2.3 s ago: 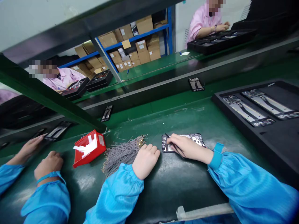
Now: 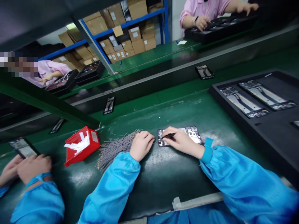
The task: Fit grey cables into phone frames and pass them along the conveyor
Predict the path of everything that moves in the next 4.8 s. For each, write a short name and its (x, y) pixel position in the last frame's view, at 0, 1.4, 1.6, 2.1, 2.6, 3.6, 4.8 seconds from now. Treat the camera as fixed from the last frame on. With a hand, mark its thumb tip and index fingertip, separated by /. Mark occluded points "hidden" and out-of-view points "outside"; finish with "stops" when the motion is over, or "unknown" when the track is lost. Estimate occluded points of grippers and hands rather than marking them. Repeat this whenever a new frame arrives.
black tweezers: (169, 136) (197, 138) (197, 138) (197, 139) (197, 140) (184, 139) (181, 135)
left hand: (154, 139)/(154, 140) (177, 148)/(176, 149) (177, 148)/(176, 149) (177, 148)/(176, 149) (177, 148)/(176, 150) (176, 144)/(179, 144) (169, 148)/(174, 147)
right hand: (165, 137)/(164, 137) (188, 143)/(186, 142) (189, 144)/(186, 143) (188, 144)/(185, 143) (188, 145)/(186, 144) (183, 144)/(174, 138) (183, 144)/(173, 135)

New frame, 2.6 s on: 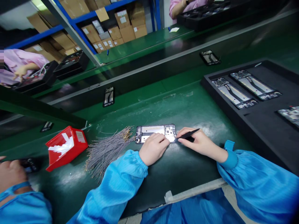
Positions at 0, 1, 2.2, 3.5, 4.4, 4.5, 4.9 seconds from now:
black tweezers: (188, 134) (175, 133) (173, 130) (169, 130) (166, 131) stops
thin grey cable: (171, 142) (169, 142) (166, 143) (164, 143) stops
left hand: (169, 143)/(168, 145) (168, 139)/(171, 139) (160, 144)/(166, 142) (158, 144)/(165, 145) (157, 140)/(160, 142) (157, 140)/(160, 142) (157, 144)/(160, 147)
right hand: (180, 139)/(177, 139) (175, 139)/(165, 133) (175, 138)/(165, 130) (168, 139)/(164, 130) (165, 139)/(161, 131) stops

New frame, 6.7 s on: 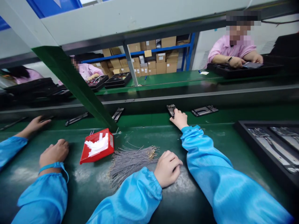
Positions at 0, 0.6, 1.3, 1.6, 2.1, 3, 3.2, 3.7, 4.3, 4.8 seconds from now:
black tweezers: hidden (186, 170) (183, 159) (186, 161) (187, 160) (182, 169) (213, 158) (235, 181) (229, 181) (228, 181)
black and silver phone frame: (172, 111) (194, 157) (202, 171) stops
thin grey cable: hidden hidden hidden hidden hidden hidden (192, 177) (198, 182) (201, 182) (202, 182)
left hand: (178, 165)/(183, 166) (161, 174)/(163, 174) (168, 165)/(169, 167) (171, 165)/(171, 167) (171, 166)/(171, 168) (170, 165)/(170, 167) (167, 165)/(167, 165) (187, 185)/(185, 185) (192, 181)/(189, 182) (192, 182)/(189, 183)
right hand: (172, 118)/(175, 112) (182, 167)/(178, 165) (176, 160)/(178, 161) (179, 162)/(179, 165) (179, 161)/(178, 162) (177, 169)/(176, 170) (203, 158)/(202, 159) (218, 177)/(216, 177) (216, 181)/(214, 181) (215, 182)/(214, 181)

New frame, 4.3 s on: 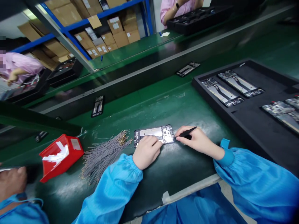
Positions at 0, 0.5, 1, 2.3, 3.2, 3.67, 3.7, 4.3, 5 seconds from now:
black tweezers: (186, 133) (185, 133) (184, 135) (173, 133) (171, 130) (168, 131) (168, 131) (167, 130) (164, 129)
left hand: (160, 145)/(159, 147) (160, 146)/(160, 147) (160, 145)/(160, 146) (161, 149)/(170, 145) (157, 144)/(166, 143) (158, 144)/(165, 144) (158, 145)/(165, 144) (156, 144)/(163, 145) (158, 149)/(162, 153)
right hand: (177, 137)/(176, 137) (177, 138)/(176, 138) (175, 140)/(174, 140) (173, 139)/(165, 134) (171, 140)/(165, 132) (171, 140)/(163, 132) (170, 140)/(163, 132) (166, 140)/(163, 131) (166, 141)/(161, 131)

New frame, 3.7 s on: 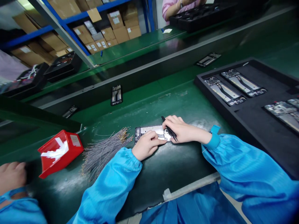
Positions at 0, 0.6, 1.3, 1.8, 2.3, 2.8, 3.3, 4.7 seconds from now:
left hand: (159, 142)/(167, 142) (157, 142)/(164, 143) (159, 146)/(163, 150) (155, 141)/(159, 142) (156, 140)/(160, 142) (156, 140)/(160, 142) (156, 140)/(160, 142) (143, 134)/(145, 131)
right hand: (172, 138)/(165, 130) (167, 138)/(164, 129) (167, 139)/(162, 128) (165, 139)/(163, 131) (164, 136)/(160, 131) (164, 137)/(161, 131) (164, 136)/(161, 130) (140, 141)/(140, 136)

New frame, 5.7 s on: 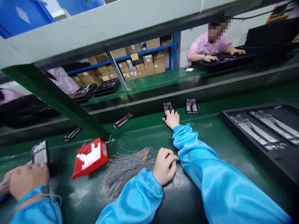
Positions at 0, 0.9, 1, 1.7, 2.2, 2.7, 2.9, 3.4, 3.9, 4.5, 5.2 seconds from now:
black tweezers: hidden (174, 180) (172, 179) (173, 166) (175, 149) (179, 155) (179, 156) (179, 156) (179, 156) (173, 164) (209, 157)
black and silver phone frame: (168, 110) (179, 166) (181, 167) (192, 168) (189, 163) stops
thin grey cable: hidden hidden hidden (149, 154) (166, 156) (167, 160) (167, 160) (168, 160) (168, 160) (165, 164) (189, 174)
left hand: (174, 162)/(179, 161) (136, 151)/(136, 150) (135, 154)/(135, 151) (149, 150)/(149, 153) (163, 159)/(167, 159) (166, 161)/(165, 163) (166, 162)/(165, 164) (166, 161)/(164, 164) (166, 162)/(165, 165) (163, 164)/(160, 164) (182, 178)/(179, 178)
right hand: (164, 118)/(168, 112) (170, 180)/(169, 180) (169, 178)/(168, 179) (174, 167)/(167, 164) (170, 153)/(169, 154) (173, 158)/(173, 158) (172, 158)/(171, 159) (171, 159)/(171, 160) (171, 159)/(171, 160) (170, 164)/(170, 167) (202, 159)/(204, 161)

